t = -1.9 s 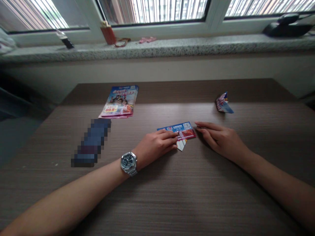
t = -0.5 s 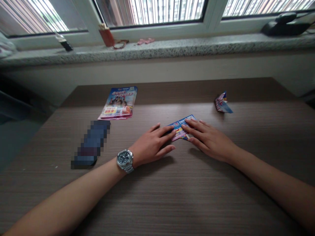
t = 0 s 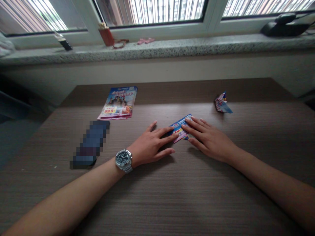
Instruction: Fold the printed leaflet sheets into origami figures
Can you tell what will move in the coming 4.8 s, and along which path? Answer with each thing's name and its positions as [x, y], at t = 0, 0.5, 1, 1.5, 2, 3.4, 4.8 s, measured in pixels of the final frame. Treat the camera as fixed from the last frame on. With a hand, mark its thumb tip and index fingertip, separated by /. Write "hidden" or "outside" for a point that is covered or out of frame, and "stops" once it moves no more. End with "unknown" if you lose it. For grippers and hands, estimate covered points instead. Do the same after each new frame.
folded blue and red leaflet sheet: [180, 130] [181, 131] [182, 134] [181, 135] [182, 134] [181, 135] [179, 138]
left hand: [174, 151]/[181, 135] [176, 156]/[184, 138] [175, 154]/[184, 140] [170, 160]/[181, 150] [174, 168]/[186, 146] [176, 148]/[183, 130] [171, 143]/[181, 133]
right hand: [189, 140]/[182, 127] [189, 142]/[180, 128] [188, 142]/[179, 131] [188, 142]/[178, 132] [189, 143]/[178, 132] [187, 139]/[183, 138] [181, 152]/[180, 146]

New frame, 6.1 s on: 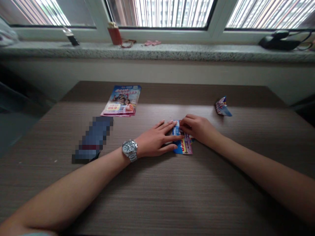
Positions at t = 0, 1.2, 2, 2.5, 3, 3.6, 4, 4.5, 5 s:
left hand: [176, 148]/[185, 137] [176, 146]/[185, 134] [174, 142]/[181, 130] [175, 142]/[180, 133] [173, 138]/[179, 135] [175, 132]/[179, 128] [171, 134]/[173, 133] [173, 135]/[174, 134] [177, 146]/[178, 139]
right hand: [181, 127]/[182, 128] [190, 137]/[184, 132] [190, 150]/[184, 135] [192, 146]/[183, 137] [192, 149]/[184, 137] [201, 135]/[195, 131] [194, 136]/[191, 133] [188, 144]/[186, 134] [189, 147]/[185, 140]

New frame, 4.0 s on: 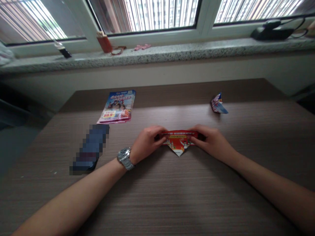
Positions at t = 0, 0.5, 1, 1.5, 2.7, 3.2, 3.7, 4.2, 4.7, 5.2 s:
folded blue and red leaflet sheet: [179, 140] [178, 144] [178, 145] [178, 145] [178, 145] [178, 145] [178, 146] [178, 147] stops
left hand: [167, 138]/[169, 136] [168, 139]/[170, 136] [173, 149]/[174, 142] [172, 149]/[176, 144] [172, 149]/[176, 144] [172, 148]/[176, 144] [176, 142]/[176, 142] [176, 142]/[176, 144] stops
right hand: [190, 137]/[186, 135] [185, 146]/[181, 136] [185, 149]/[181, 143] [186, 149]/[180, 146] [184, 145]/[180, 139] [185, 145]/[181, 142] [184, 146]/[180, 139] [182, 142]/[180, 145] [182, 142]/[180, 144] [181, 144]/[180, 146]

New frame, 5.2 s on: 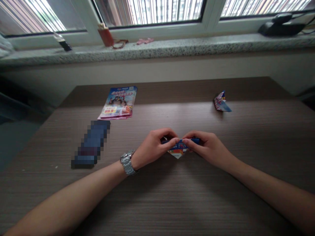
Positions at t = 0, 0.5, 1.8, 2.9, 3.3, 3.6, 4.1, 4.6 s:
folded blue and red leaflet sheet: [179, 146] [179, 146] [180, 147] [181, 145] [181, 145] [183, 144] stops
right hand: [183, 142]/[182, 144] [186, 140]/[187, 143] [187, 143]/[184, 145] [187, 141]/[186, 144] [184, 143]/[182, 146] [187, 140]/[186, 143] stops

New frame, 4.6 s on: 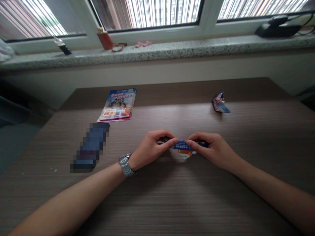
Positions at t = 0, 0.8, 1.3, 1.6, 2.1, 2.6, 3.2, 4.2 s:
folded blue and red leaflet sheet: [184, 147] [187, 144] [188, 141] [189, 142] [183, 136] stops
left hand: [179, 141]/[178, 144] [174, 136]/[174, 142] [166, 130]/[168, 131] [180, 156]/[188, 141] [180, 154]/[181, 138] [181, 161]/[185, 143] [182, 163]/[187, 143] [177, 153]/[183, 139]
right hand: [188, 143]/[187, 147] [192, 140]/[189, 144] [191, 136]/[190, 139] [190, 138]/[186, 137] [187, 142]/[182, 132] [187, 143]/[180, 134] [189, 139]/[182, 134] [188, 142]/[184, 139]

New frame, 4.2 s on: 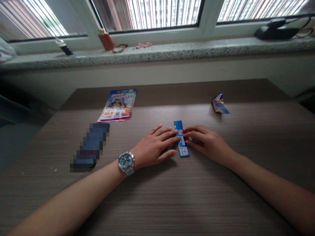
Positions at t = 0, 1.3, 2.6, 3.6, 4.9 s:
left hand: [177, 153]/[182, 139] [174, 147]/[180, 133] [176, 147]/[179, 131] [174, 145]/[177, 134] [176, 145]/[178, 138]

